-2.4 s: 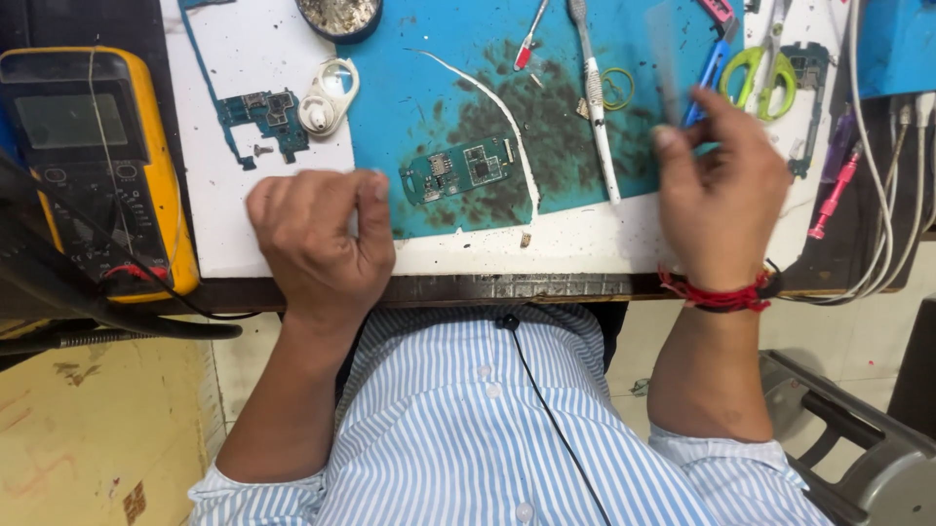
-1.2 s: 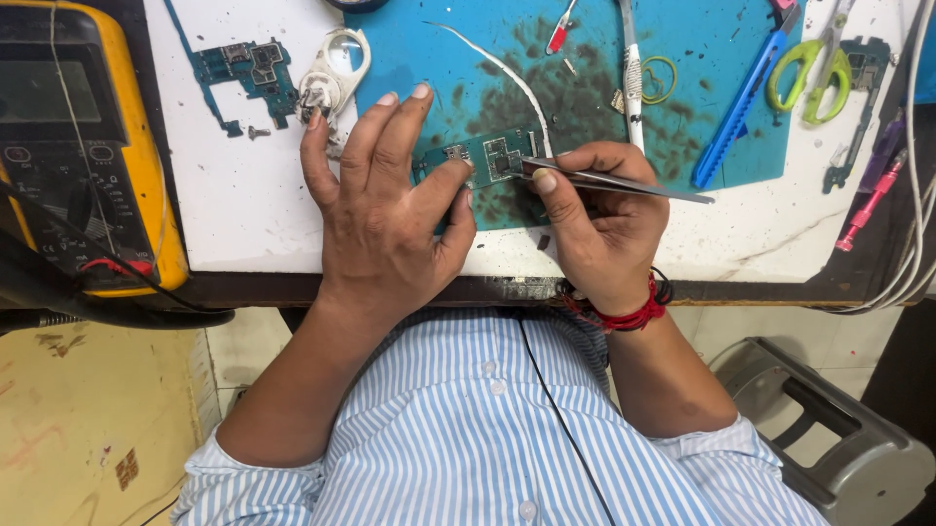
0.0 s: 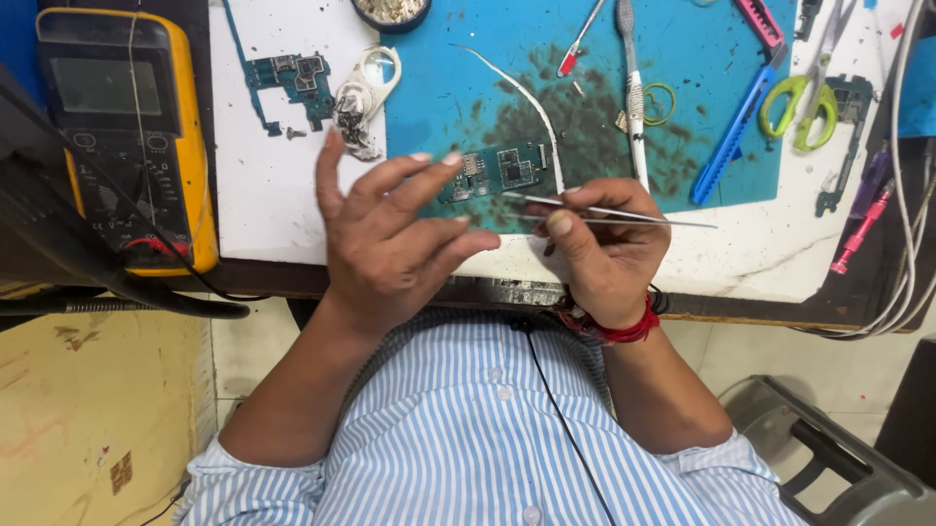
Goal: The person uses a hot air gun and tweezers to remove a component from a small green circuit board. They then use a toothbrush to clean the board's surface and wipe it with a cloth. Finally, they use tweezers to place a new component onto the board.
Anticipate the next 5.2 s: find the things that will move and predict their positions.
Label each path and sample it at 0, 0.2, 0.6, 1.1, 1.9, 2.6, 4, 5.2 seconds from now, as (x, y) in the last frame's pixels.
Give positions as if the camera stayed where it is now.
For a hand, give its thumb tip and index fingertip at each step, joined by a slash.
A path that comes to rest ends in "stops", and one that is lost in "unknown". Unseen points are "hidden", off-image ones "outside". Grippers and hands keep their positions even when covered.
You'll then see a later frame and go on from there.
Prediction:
metal tweezers: (614, 215) (602, 213) (584, 222) (555, 236) (554, 279) (528, 295) (563, 272) (510, 287)
crumpled stained white cloth: (354, 118) (354, 118) (355, 132) (470, 210) (473, 232) (484, 244) (503, 253) (471, 242)
left hand: (491, 245)/(455, 233) (425, 203)/(378, 201) (376, 156)/(354, 132) (452, 211)/(454, 181) (456, 239)/(468, 218) (465, 242)/(473, 217) (495, 267)/(501, 238) (464, 238)/(477, 229)
right hand: (557, 216)/(571, 198) (555, 213)/(567, 195) (545, 222)/(552, 189) (546, 246)/(549, 204) (528, 278)/(531, 256) (498, 269)/(503, 274) (563, 284)/(559, 248) (495, 275)/(477, 276)

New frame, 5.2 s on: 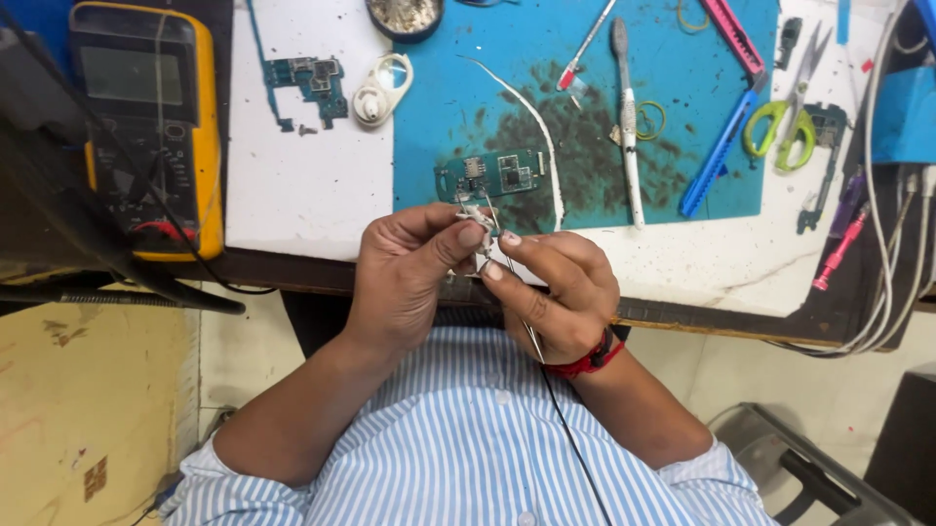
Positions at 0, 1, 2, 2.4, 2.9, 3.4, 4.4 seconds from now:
metal tweezers: (512, 278) (611, 232) (597, 229) (588, 233) (572, 239) stops
small green circuit board: (490, 175) (490, 175) (506, 162) (503, 162) stops
crumpled stained white cloth: (477, 234) (362, 121) (358, 89) stops
left hand: (470, 229)/(482, 222) (373, 143)/(353, 140) (496, 195)/(477, 117) (496, 194)/(477, 126) (498, 195)/(476, 131) (497, 196)/(475, 132) (494, 195)/(468, 133)
right hand: (498, 268)/(482, 264) (574, 214)/(594, 194) (553, 196)/(563, 186) (546, 199)/(557, 190) (535, 206)/(550, 192) (532, 208)/(544, 192) (537, 206)/(551, 189)

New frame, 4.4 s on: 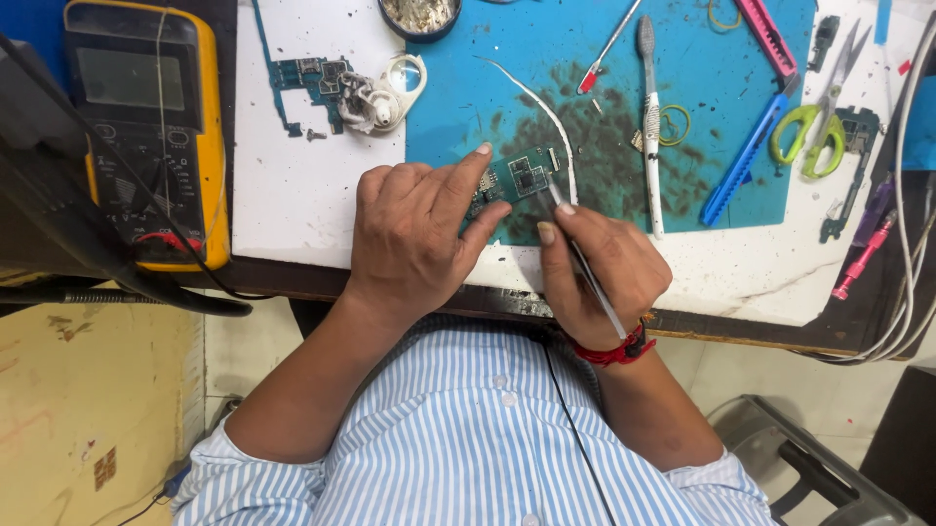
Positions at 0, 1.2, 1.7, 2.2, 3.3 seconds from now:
metal tweezers: (585, 263) (550, 178) (591, 213) (600, 218) (596, 223)
small green circuit board: (509, 178) (505, 165) (527, 155) stops
left hand: (503, 209)/(478, 146) (450, 201)/(441, 146) (489, 201)/(488, 120) (503, 199)/(491, 125) (500, 199)/(490, 133)
right hand: (549, 223)/(565, 208) (539, 203)/(530, 144) (567, 212)/(579, 170) (559, 194)/(570, 174) (559, 201)/(570, 185)

